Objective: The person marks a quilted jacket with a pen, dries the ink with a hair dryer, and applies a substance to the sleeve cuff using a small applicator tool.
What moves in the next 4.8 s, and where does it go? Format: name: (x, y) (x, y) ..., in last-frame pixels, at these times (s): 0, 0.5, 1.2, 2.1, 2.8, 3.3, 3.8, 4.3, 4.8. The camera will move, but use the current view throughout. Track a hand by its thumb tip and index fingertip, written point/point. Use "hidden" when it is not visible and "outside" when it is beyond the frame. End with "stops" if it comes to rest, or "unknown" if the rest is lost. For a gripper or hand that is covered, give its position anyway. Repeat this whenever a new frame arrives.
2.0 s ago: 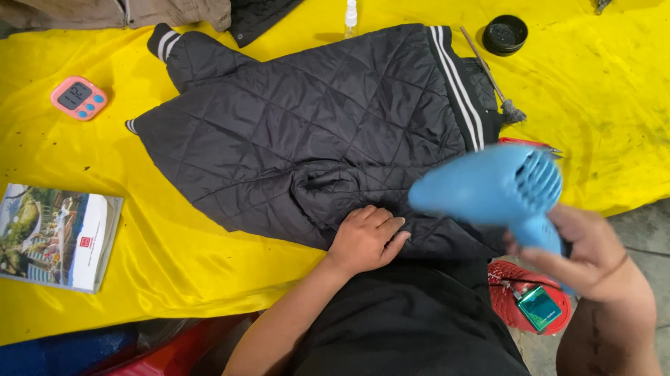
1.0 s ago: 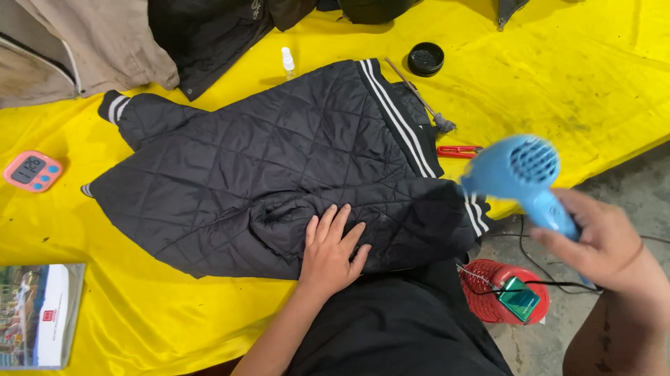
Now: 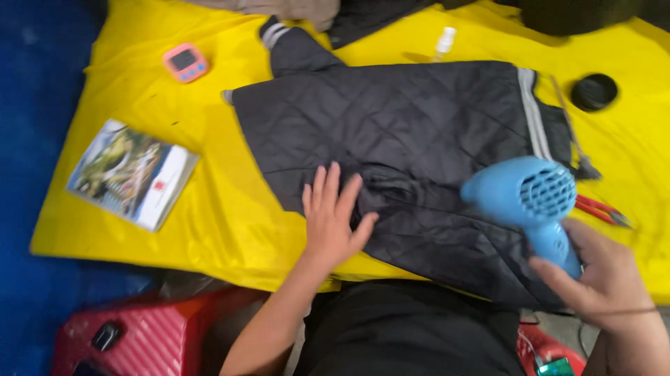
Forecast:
light blue hair dryer: (531, 204) (460, 220) (451, 227) outside (654, 137) stops
left hand: (376, 216)/(361, 180) (360, 207)/(341, 171) (360, 207)/(342, 171) (363, 204)/(345, 169) (415, 208)/(415, 174) (429, 225)/(435, 184) (380, 206)/(367, 161) (383, 169)/(379, 155) (369, 145)/(373, 150)
right hand: (536, 268)/(552, 250) (490, 271)/(488, 256) (474, 273)/(481, 239) (665, 176)/outside (402, 220)/(419, 172) (460, 214)/(488, 169) (488, 218)/(529, 175) (418, 208)/(453, 153) (370, 205)/(383, 157)

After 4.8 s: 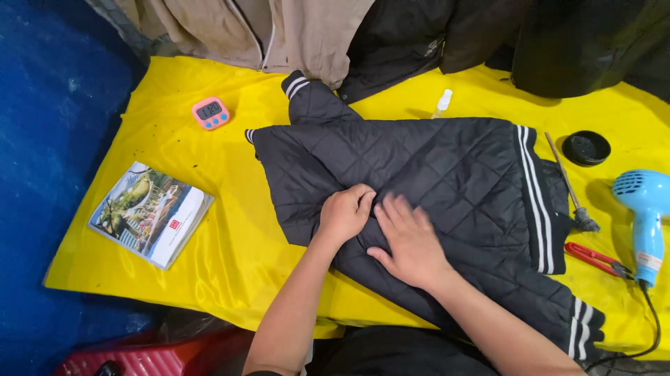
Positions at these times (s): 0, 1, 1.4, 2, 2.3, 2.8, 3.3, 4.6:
left hand: (370, 193)/(374, 197) (369, 196)/(371, 197) (370, 197)/(371, 195) (368, 199)/(370, 197) (368, 199)/(370, 197) (365, 198)/(370, 198) (368, 202)/(372, 201) (329, 220)/(332, 199)
right hand: (371, 250)/(383, 205) (475, 273)/(506, 232) (481, 283)/(508, 246) (461, 285)/(490, 241) (412, 276)/(431, 231) (382, 277)/(402, 222) (386, 276)/(393, 232) (602, 294)/(595, 268)

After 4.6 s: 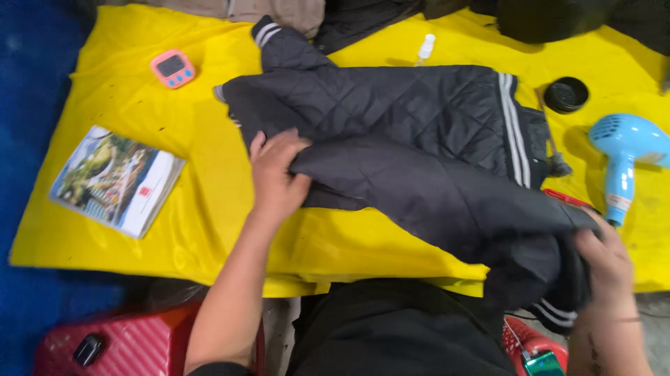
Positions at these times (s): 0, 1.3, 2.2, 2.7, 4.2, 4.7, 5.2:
black quilted jacket with striped cuffs: (393, 157) (393, 155) (380, 126) (371, 127) stops
thin applicator stick with grey cloth tip: (548, 131) (548, 131) (548, 131) (548, 131) (548, 131) (548, 131) outside
left hand: (307, 173)/(309, 151) (295, 192)/(298, 190) (300, 103)/(290, 104) (409, 176)/(403, 140) (432, 149)/(416, 118) stops
right hand: (574, 231)/(569, 208) (589, 246)/(604, 223) (549, 141)/(568, 127) (415, 169)/(428, 132) (499, 156)/(534, 134) (553, 151)/(562, 147) (618, 84)/(628, 88)

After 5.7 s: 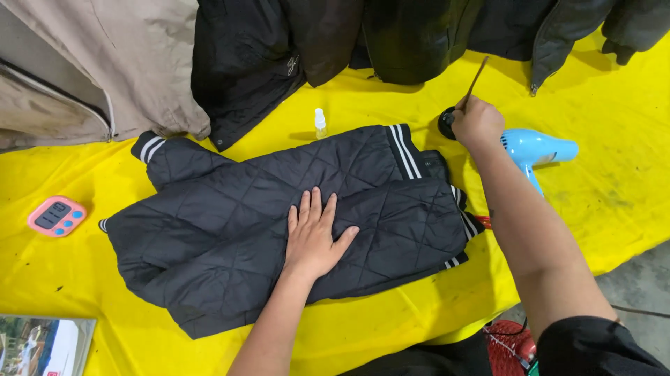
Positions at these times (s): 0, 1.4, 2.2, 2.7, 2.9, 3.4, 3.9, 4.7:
thin applicator stick with grey cloth tip: (472, 88) hidden hidden hidden (445, 168) (409, 176) (375, 184) hidden
left hand: (357, 226)/(333, 197) (342, 227)/(334, 197) (346, 227)/(335, 196) (354, 227)/(346, 201) (347, 231)/(338, 200) (354, 222)/(343, 194) stops
right hand: (458, 113)/(459, 112) (390, 197)/(400, 193) (420, 183)/(424, 179) (375, 202)/(381, 194) (413, 188)/(422, 181) (379, 200)/(386, 192) (360, 204)/(367, 200) (385, 196)/(390, 190)

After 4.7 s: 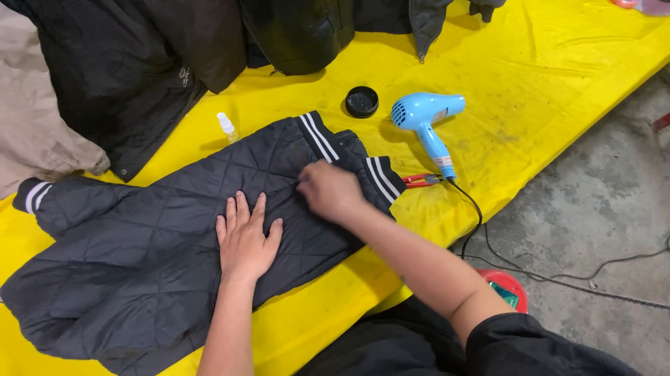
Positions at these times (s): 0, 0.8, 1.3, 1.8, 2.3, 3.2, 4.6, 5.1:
thin applicator stick with grey cloth tip: hidden (336, 155) (328, 172) (321, 188) (314, 205) (376, 175) (307, 204) (286, 207)
left hand: (277, 219)/(261, 195) (277, 220)/(262, 195) (278, 219)/(261, 195) (278, 221)/(261, 195) (278, 220)/(260, 193) (269, 222)/(264, 202) (261, 280)/(240, 255) (263, 277)/(243, 253)
right hand: (301, 186)/(305, 179) (323, 177)/(327, 169) (323, 184)/(325, 179) (317, 199)/(318, 195) (300, 222)/(301, 210) (341, 192)/(348, 187) (293, 236)/(297, 225) (270, 234)/(274, 220)

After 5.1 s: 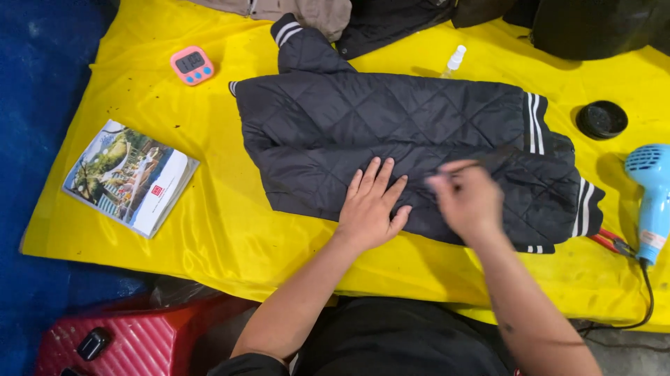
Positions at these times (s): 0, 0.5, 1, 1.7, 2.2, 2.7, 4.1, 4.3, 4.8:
thin applicator stick with grey cloth tip: (469, 167) (519, 168) (470, 166) (458, 151) (548, 153) (568, 180) (631, 193) outside (637, 109)
right hand: (436, 179)/(449, 171) (502, 169)/(515, 163) (445, 165)/(452, 156) (424, 170)/(436, 162) (491, 168)/(498, 169) (502, 187)/(511, 196) (540, 199)/(545, 193) (638, 146)/(632, 146) (605, 115)/(612, 113)

